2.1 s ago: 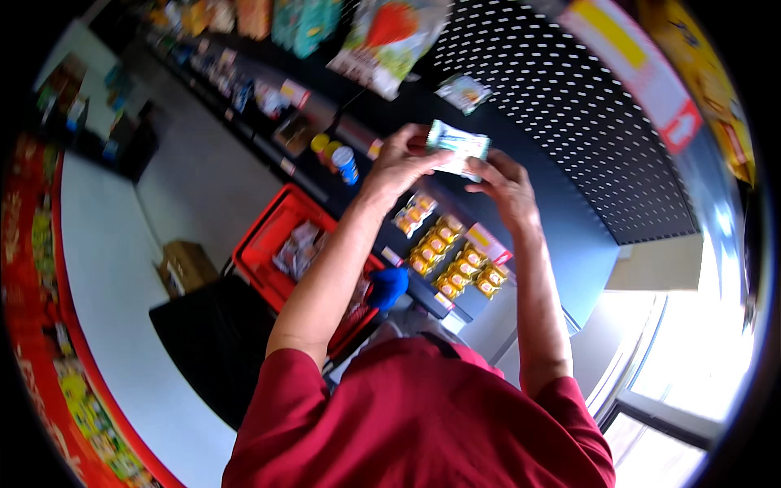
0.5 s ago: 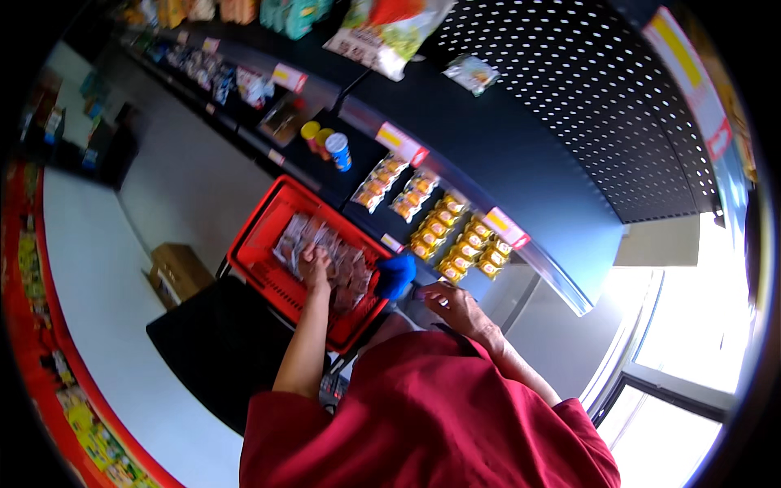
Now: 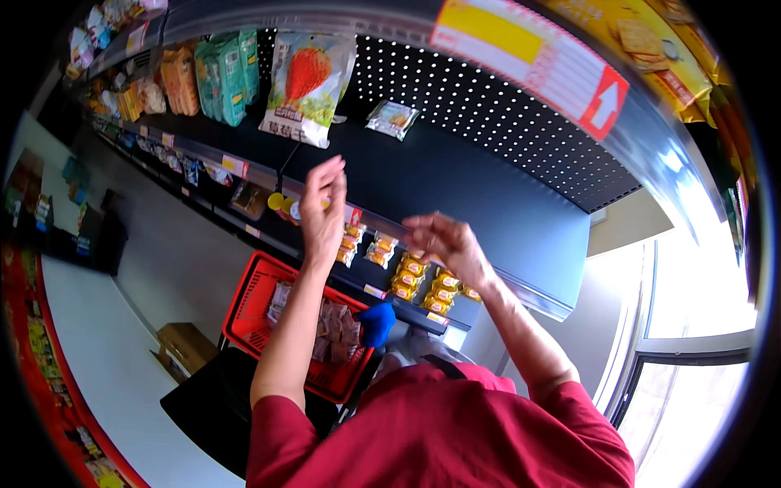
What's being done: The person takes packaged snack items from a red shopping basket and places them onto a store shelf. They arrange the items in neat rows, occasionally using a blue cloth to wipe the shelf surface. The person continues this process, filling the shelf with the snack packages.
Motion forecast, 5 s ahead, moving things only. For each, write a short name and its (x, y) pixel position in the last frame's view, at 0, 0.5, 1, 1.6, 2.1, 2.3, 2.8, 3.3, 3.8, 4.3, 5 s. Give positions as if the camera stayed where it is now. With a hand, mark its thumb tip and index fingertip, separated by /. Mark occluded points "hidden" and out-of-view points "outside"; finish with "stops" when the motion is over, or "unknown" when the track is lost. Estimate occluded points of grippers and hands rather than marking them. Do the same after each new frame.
stack of white-green snack packets: (392, 118) (395, 125) (425, 176) (322, 339) (317, 342) (324, 342) hidden hidden hidden hidden hidden
blue cloth: (377, 323) (377, 323) (377, 323) (377, 323) (377, 323) (377, 323) (375, 324) (372, 325) (300, 231) (307, 184) (484, 264)
left hand: (340, 177)/(336, 162) (387, 118)/(374, 107) (420, 183)/(410, 173) (325, 341)/(319, 339) (319, 343)/(313, 347) (324, 341)/(317, 343) (328, 353)/(318, 351) (356, 327)/(352, 320) (309, 236)/(298, 219) (315, 199)/(306, 182) (473, 277)/(471, 262)
right hand: (419, 236)/(408, 225) (424, 131)/(426, 129) (436, 172)/(431, 170) (404, 349)/(403, 336) (401, 343)/(401, 328) (395, 337)/(399, 314) (383, 329)/(387, 299) (385, 326)/(385, 320) (390, 316)/(387, 309) (428, 342)/(421, 339) (460, 332)/(453, 331)

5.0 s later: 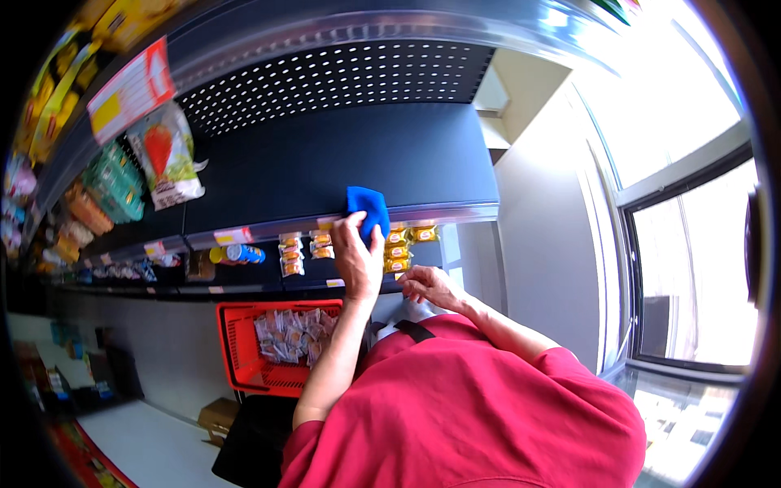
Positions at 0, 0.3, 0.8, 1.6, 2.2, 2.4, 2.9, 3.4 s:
blue cloth: (369, 211) (456, 214) (470, 182) (444, 133) (274, 140) (267, 146) (251, 161) (249, 181)
left hand: (376, 228)/(363, 215) (446, 230)/(449, 216) (464, 194)/(473, 174) (447, 148)/(436, 120) (285, 143)/(265, 131) (268, 143)/(249, 138) (269, 173)/(251, 154) (278, 188)/(251, 174)
right hand: (406, 282)/(401, 283) (431, 270)/(424, 272) (473, 252)/(464, 252) (483, 216)/(482, 199) (472, 207)/(467, 196) (470, 207)/(466, 197) (470, 203)/(464, 196) (467, 201)/(462, 194)

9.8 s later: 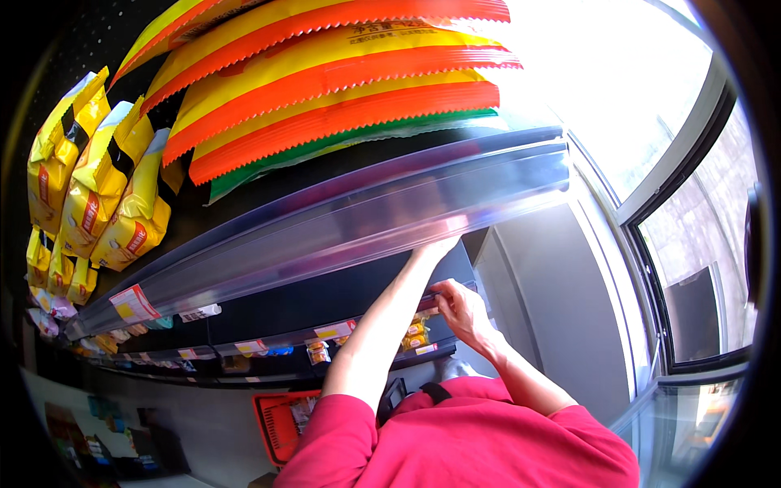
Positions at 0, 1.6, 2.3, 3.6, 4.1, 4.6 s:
left hand: (460, 208)/(458, 197) (373, 407)/(370, 402) (381, 414)/(372, 415) (371, 417)/(361, 424) (377, 430)/(363, 429) (380, 424)/(362, 424)
right hand: (440, 297)/(437, 289) (387, 383)/(388, 378) (400, 375)/(403, 371) (443, 371)/(447, 371) (443, 371)/(446, 372) (432, 374)/(434, 376)

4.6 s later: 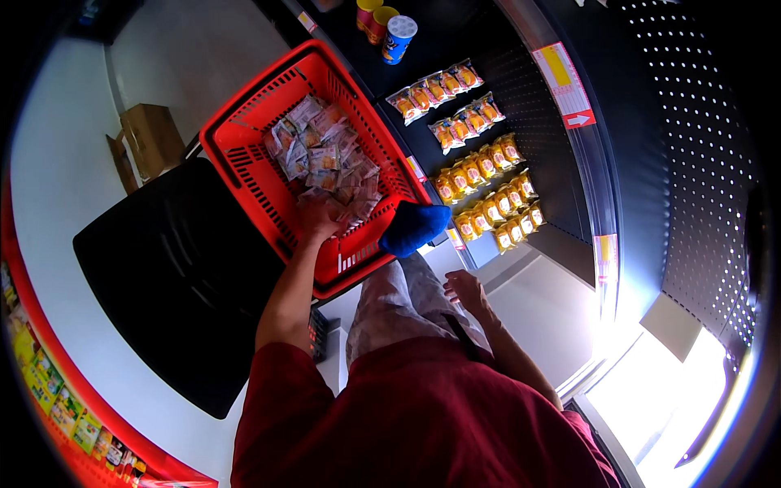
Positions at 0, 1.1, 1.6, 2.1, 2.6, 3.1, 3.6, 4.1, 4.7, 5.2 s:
stack of white-green snack packets: hidden (325, 205) (458, 221) (655, 207) (634, 193) (633, 197) (636, 154) (614, 50) (621, 50) (625, 47)
left hand: (344, 221)/(330, 197) (343, 223)/(327, 195) (432, 249)/(452, 202) (622, 210)/(666, 140) (611, 177)/(641, 149) (610, 181)/(638, 154) (614, 136)/(627, 103) (603, 30)/(587, 13) (605, 26)/(604, 16) (612, 34)/(616, 17)
right hand: (451, 278)/(445, 276) (436, 265)/(433, 257) (444, 254)/(459, 210) (640, 226)/(650, 214) (619, 212)/(646, 191) (616, 215)/(636, 201) (625, 176)/(632, 175) (622, 60)/(629, 74) (626, 50)/(618, 59) (635, 65)/(622, 63)

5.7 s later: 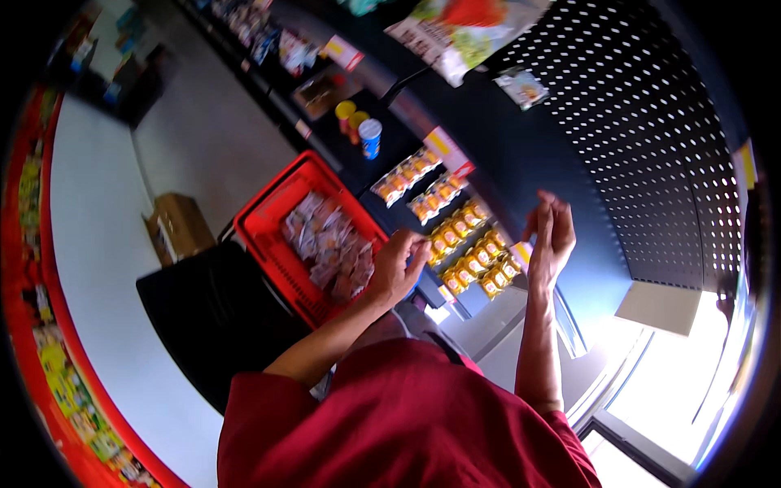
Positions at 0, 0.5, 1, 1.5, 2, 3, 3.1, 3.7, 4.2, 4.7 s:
stack of white-green snack packets: hidden hidden hidden (299, 230) (299, 232) (307, 243) (308, 243) (304, 237) (389, 247) (441, 246)
left hand: (429, 246)/(424, 244) (340, 270)/(333, 268) (322, 251)/(315, 252) (297, 236)/(290, 230) (302, 231)/(295, 230) (313, 254)/(299, 229) (313, 254)/(299, 230) (318, 247)/(304, 235) (382, 269)/(381, 230) (404, 244)/(393, 208)
right hand: (545, 205)/(538, 197) (403, 325)/(397, 317) (410, 323)/(406, 317) (414, 326)/(410, 319) (411, 323)/(408, 317) (406, 322)/(404, 316) (405, 322)/(403, 316) (403, 312)/(402, 302) (377, 263)/(393, 226) (452, 253)/(456, 226)

